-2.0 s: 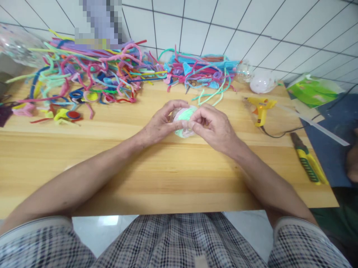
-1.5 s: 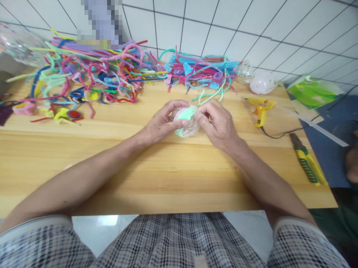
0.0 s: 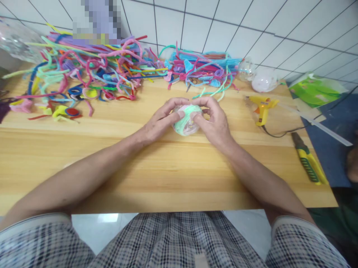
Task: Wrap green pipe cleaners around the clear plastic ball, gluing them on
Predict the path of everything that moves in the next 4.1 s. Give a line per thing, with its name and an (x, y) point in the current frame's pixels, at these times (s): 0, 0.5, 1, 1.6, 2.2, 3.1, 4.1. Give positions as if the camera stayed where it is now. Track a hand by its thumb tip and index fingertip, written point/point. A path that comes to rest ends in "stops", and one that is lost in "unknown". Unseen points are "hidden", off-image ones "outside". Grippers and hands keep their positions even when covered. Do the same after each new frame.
left hand: (185, 114)/(189, 105) (186, 118)/(189, 104) (187, 129)/(190, 104) (186, 129)/(192, 104) (182, 128)/(193, 104) (187, 122)/(194, 103) (187, 123)/(194, 103)

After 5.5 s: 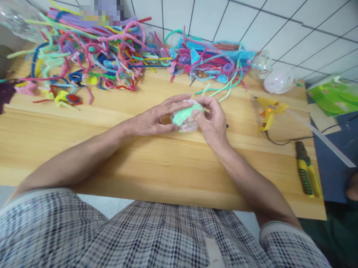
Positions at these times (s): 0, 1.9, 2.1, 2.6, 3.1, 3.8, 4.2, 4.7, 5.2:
yellow hot glue gun: (271, 110) (262, 103) (239, 115) (227, 125) (223, 126) (223, 126) (223, 125) (224, 125) (226, 128)
left hand: (178, 133)/(193, 105) (182, 122)/(190, 105) (182, 122)/(190, 103) (184, 127)/(194, 106) stops
right hand: (190, 110)/(194, 102) (251, 107)/(249, 108) (234, 122)/(228, 127) (222, 134)/(216, 136) (218, 135)/(213, 138) (219, 135)/(217, 142) (218, 134)/(216, 140) (219, 133)/(218, 139) (218, 135)/(220, 142)

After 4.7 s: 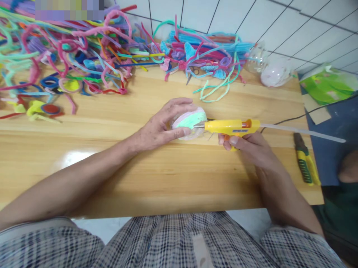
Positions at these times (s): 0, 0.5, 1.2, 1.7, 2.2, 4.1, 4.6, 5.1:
yellow hot glue gun: (233, 129) (234, 131) (234, 130) (233, 131) (233, 131) (285, 97) (275, 104) (278, 107)
left hand: (188, 136)/(199, 110) (188, 135)/(200, 110) (190, 136)/(200, 110) (189, 136)/(199, 110) (190, 136)/(199, 111) (186, 132)/(192, 103) (187, 129)/(188, 104) (186, 130)/(185, 105)
right hand: (228, 138)/(224, 143) (226, 139)/(226, 145) (225, 140)/(226, 146) (225, 140)/(226, 144) (225, 139)/(226, 144) (268, 101)/(265, 104) (257, 114)/(269, 111) (204, 122)/(202, 115)

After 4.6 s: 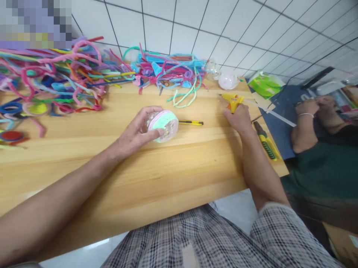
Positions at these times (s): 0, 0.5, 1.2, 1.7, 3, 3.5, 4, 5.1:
slim yellow utility knife: (191, 122) (185, 121) (185, 134) (183, 138) (182, 138) (188, 138) (185, 137) (182, 138)
left hand: (164, 131)/(161, 110) (163, 132)/(159, 111) (166, 134)/(163, 110) (168, 136)/(166, 112) stops
right hand: (223, 111)/(232, 108) (182, 125)/(179, 119) (181, 137)/(183, 138) (179, 139)/(179, 144) (178, 140)/(175, 136) (181, 141)/(178, 134) (185, 141)/(174, 132) (182, 140)/(180, 138)

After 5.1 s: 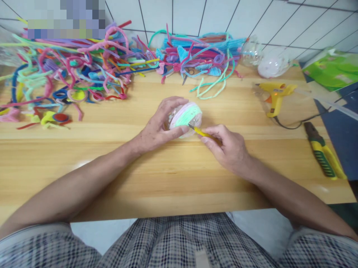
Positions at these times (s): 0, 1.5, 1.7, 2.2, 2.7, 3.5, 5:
slim yellow utility knife: (204, 134) (204, 134) (204, 135) (204, 135) (204, 135) (209, 129) (236, 121)
right hand: (203, 137)/(201, 134) (201, 138)/(200, 133) (201, 139)/(201, 134) (201, 139)/(201, 135) (201, 139)/(200, 134) (209, 135)/(209, 132) (230, 97)/(224, 114)

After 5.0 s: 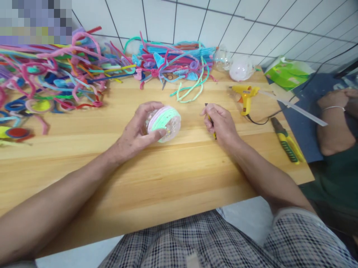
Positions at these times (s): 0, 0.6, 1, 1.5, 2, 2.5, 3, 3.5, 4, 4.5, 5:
slim yellow utility knife: (211, 122) (206, 125) (208, 128) (206, 128) (208, 129) (208, 129) (205, 130) (199, 126) stops
right hand: (205, 100)/(203, 115) (197, 109)/(198, 113) (199, 112)/(201, 117) (200, 108)/(203, 114) (204, 107)/(208, 111) (212, 104)/(219, 117) (202, 128)/(203, 122) (199, 125)/(201, 123) (199, 125)/(200, 119) (199, 126)/(197, 119) (199, 127)/(197, 126)

